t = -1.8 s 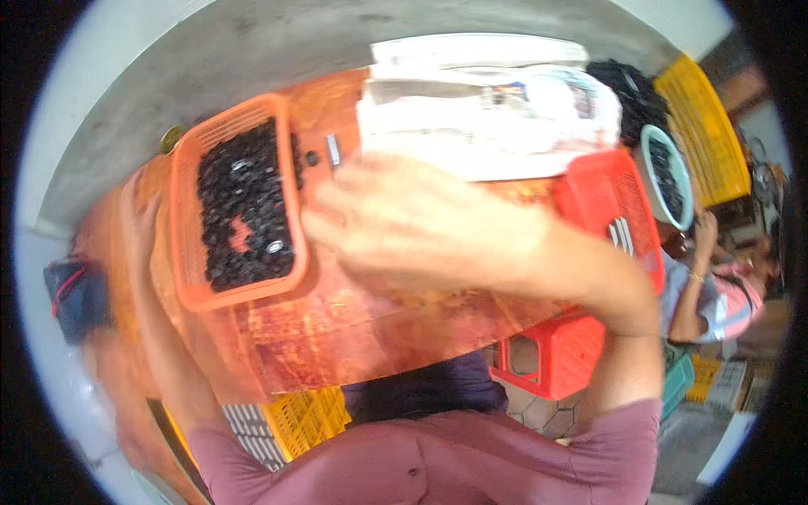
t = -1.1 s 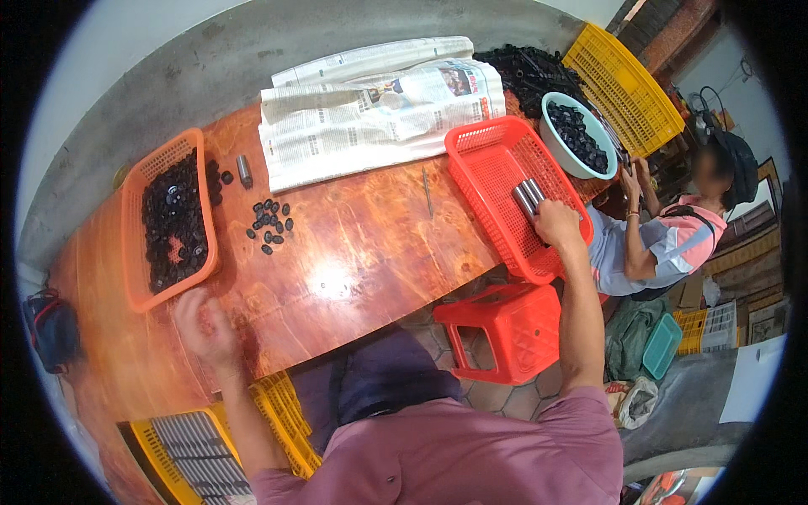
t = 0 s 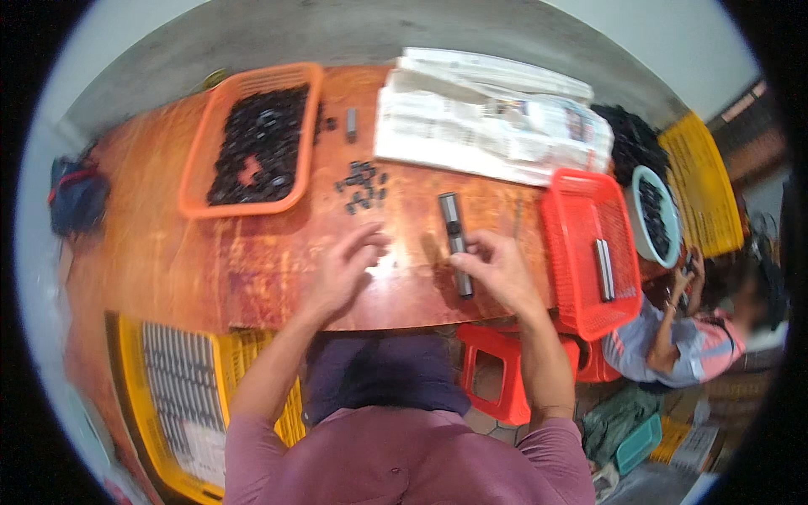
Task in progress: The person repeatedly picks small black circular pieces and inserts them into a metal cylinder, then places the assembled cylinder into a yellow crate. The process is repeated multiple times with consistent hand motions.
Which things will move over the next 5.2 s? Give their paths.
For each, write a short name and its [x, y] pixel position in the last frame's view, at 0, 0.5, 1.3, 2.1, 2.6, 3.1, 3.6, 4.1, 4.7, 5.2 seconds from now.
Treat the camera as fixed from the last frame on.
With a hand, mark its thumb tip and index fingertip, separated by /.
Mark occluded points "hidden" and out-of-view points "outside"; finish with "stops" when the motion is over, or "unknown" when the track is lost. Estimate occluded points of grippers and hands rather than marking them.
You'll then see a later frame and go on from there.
metal cylinder with side hole: [456, 245] [346, 252] [352, 255] [354, 253] [356, 254] [355, 253] [360, 253] [362, 255] [360, 261] [367, 297]
small black oval piece: hidden hidden [370, 209] [398, 231] [401, 236] [405, 232] [406, 232] [359, 239] [358, 244] hidden
left hand: [377, 252]/[380, 232] [341, 242]/[348, 229] [356, 252]/[350, 224] [354, 250]/[353, 220] [355, 250]/[354, 222] [355, 249]/[357, 222] [357, 248]/[363, 223] [356, 246]/[362, 220] [354, 245]/[366, 225] [362, 265]/[380, 274]
right hand: [453, 259]/[454, 249] [382, 217]/[381, 209] [381, 212]/[379, 207] [398, 234]/[403, 225] [416, 239]/[411, 223] [408, 238]/[408, 223] [410, 237]/[412, 226] [370, 247]/[367, 232] [368, 251]/[364, 235] [372, 252]/[368, 245]

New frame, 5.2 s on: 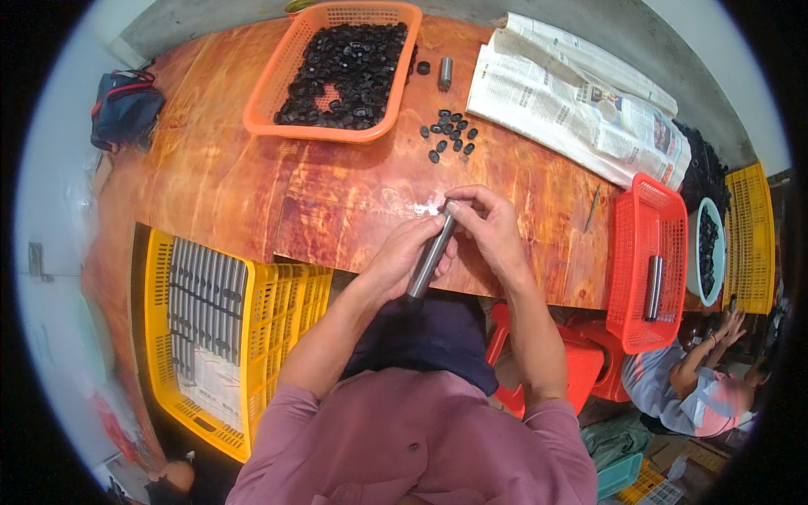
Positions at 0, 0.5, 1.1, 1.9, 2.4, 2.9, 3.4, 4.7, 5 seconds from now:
metal cylinder with side hole: [433, 251] [440, 262] [449, 249] [438, 230] [434, 231] [433, 233] [429, 234] [449, 226] [286, 251]
left hand: [437, 217]/[453, 231] [445, 223]/[465, 243] [457, 229]/[466, 246] [442, 246]/[442, 219] [437, 245]/[443, 217] [438, 249]/[444, 224] [437, 248]/[444, 226] [443, 227]/[442, 204] [301, 259]/[302, 244]
right hand: [451, 205]/[447, 198] [456, 217]/[455, 204] [478, 213]/[479, 189] [476, 221]/[468, 212] [472, 235]/[468, 221] [470, 241]/[472, 228] [457, 191]/[465, 188] [495, 173]/[491, 172] [499, 158]/[488, 168]

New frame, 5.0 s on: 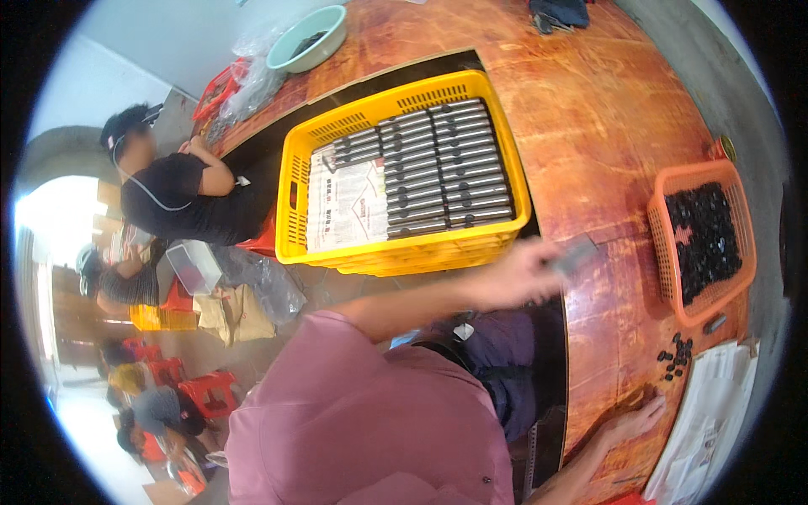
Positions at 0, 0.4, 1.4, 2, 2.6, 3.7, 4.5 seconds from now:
metal cylinder with side hole: [562, 261] [347, 170] [368, 161] stops
left hand: [566, 285]/[569, 271] [343, 162]/[347, 167] [364, 158]/[370, 171] [419, 133]/[420, 129] [609, 357]/[626, 354] [639, 394]/[640, 389] [649, 374]/[651, 370]
right hand: [664, 396]/[653, 389] [662, 391]/[648, 395] [658, 386]/[642, 390] [627, 400]/[629, 395] outside unknown

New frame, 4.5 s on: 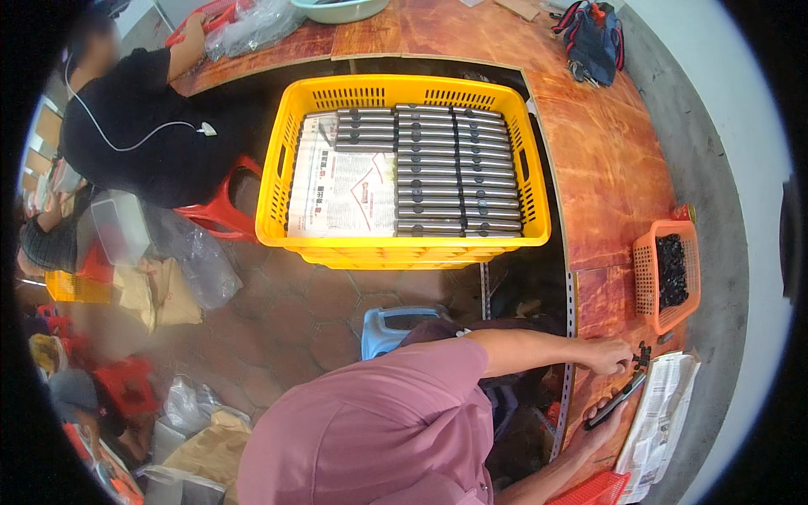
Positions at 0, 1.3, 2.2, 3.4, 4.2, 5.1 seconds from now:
metal cylinder with side hole: [615, 400] [610, 372] [629, 353] [636, 348] [629, 360] [631, 376]
small black oval piece: hidden hidden [591, 384] [620, 381] [616, 382] [632, 384]
left hand: [619, 371]/[619, 369] [614, 370]/[607, 373] [635, 351]/[635, 352] [645, 342]/[644, 348] [637, 356]/[636, 360] [639, 375]/[637, 378]
right hand: [627, 402]/[617, 393] [591, 386]/[602, 378] [591, 387]/[595, 378] [628, 384]/[632, 381] [615, 385]/[621, 385] [618, 393]/[621, 391]

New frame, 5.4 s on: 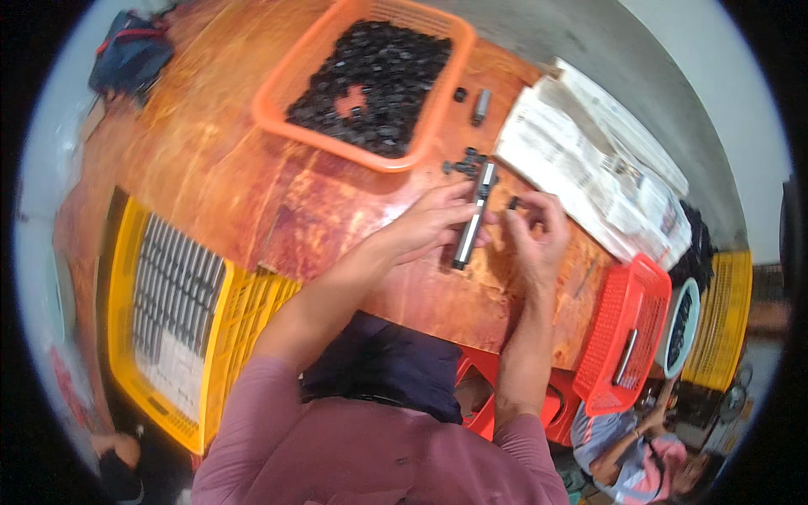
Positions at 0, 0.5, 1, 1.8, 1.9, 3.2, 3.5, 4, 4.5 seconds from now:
metal cylinder with side hole: [475, 215] [474, 226] [463, 227] [449, 238] [449, 238] [454, 241] [445, 243] [442, 255] [443, 256]
small black oval piece: [514, 202] [490, 208] [478, 210] hidden hidden hidden hidden hidden hidden
left hand: [479, 204]/[489, 190] [480, 222]/[490, 197] [468, 201]/[485, 210] [467, 205]/[480, 232] [469, 207]/[479, 233] [456, 260]/[456, 240] [449, 260]/[461, 239] [446, 269]/[459, 248] [450, 270]/[460, 251]
right hand: [510, 214]/[522, 202] [493, 220]/[501, 206] [485, 217]/[491, 200] [491, 206]/[486, 195] [493, 207]/[489, 194] [497, 245]/[491, 237] [486, 249]/[482, 241] [482, 268]/[485, 256] [480, 270]/[486, 261]

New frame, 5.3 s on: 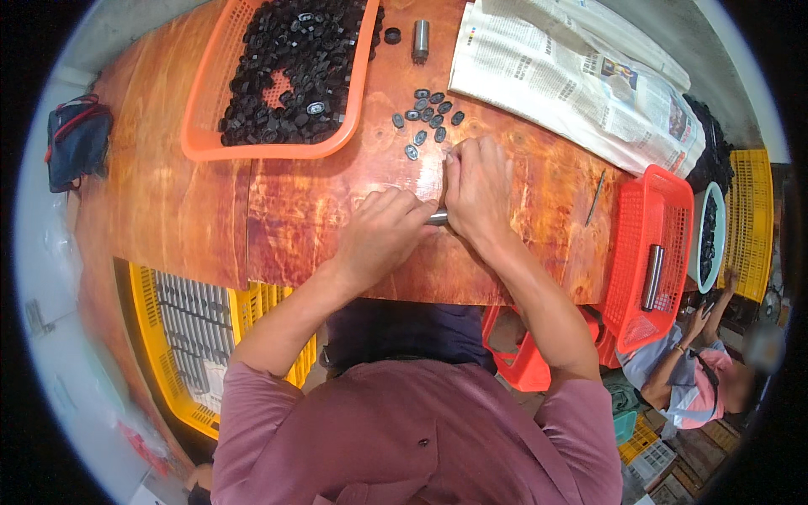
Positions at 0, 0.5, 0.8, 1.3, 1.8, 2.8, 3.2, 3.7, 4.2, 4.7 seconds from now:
metal cylinder with side hole: [414, 218] [428, 200] [365, 243] [167, 398] [217, 406] [207, 379] [200, 382] [200, 382] hidden hidden
left hand: [428, 232]/[431, 207] [441, 201]/[436, 180] [383, 235]/[374, 210] [191, 359]/[180, 361] [219, 385]/[224, 384] [212, 365]/[222, 358] [205, 365]/[216, 359] [285, 256]/[278, 247] [416, 213]/[408, 185] [411, 208]/[404, 185]
right hand: [453, 158]/[459, 158] [493, 135]/[486, 146] [505, 116]/[495, 118] [497, 116]/[493, 119] [494, 119]/[495, 121] [492, 121]/[493, 127] [487, 124]/[488, 133] [484, 138]/[485, 138] [520, 404]/[520, 394] outside

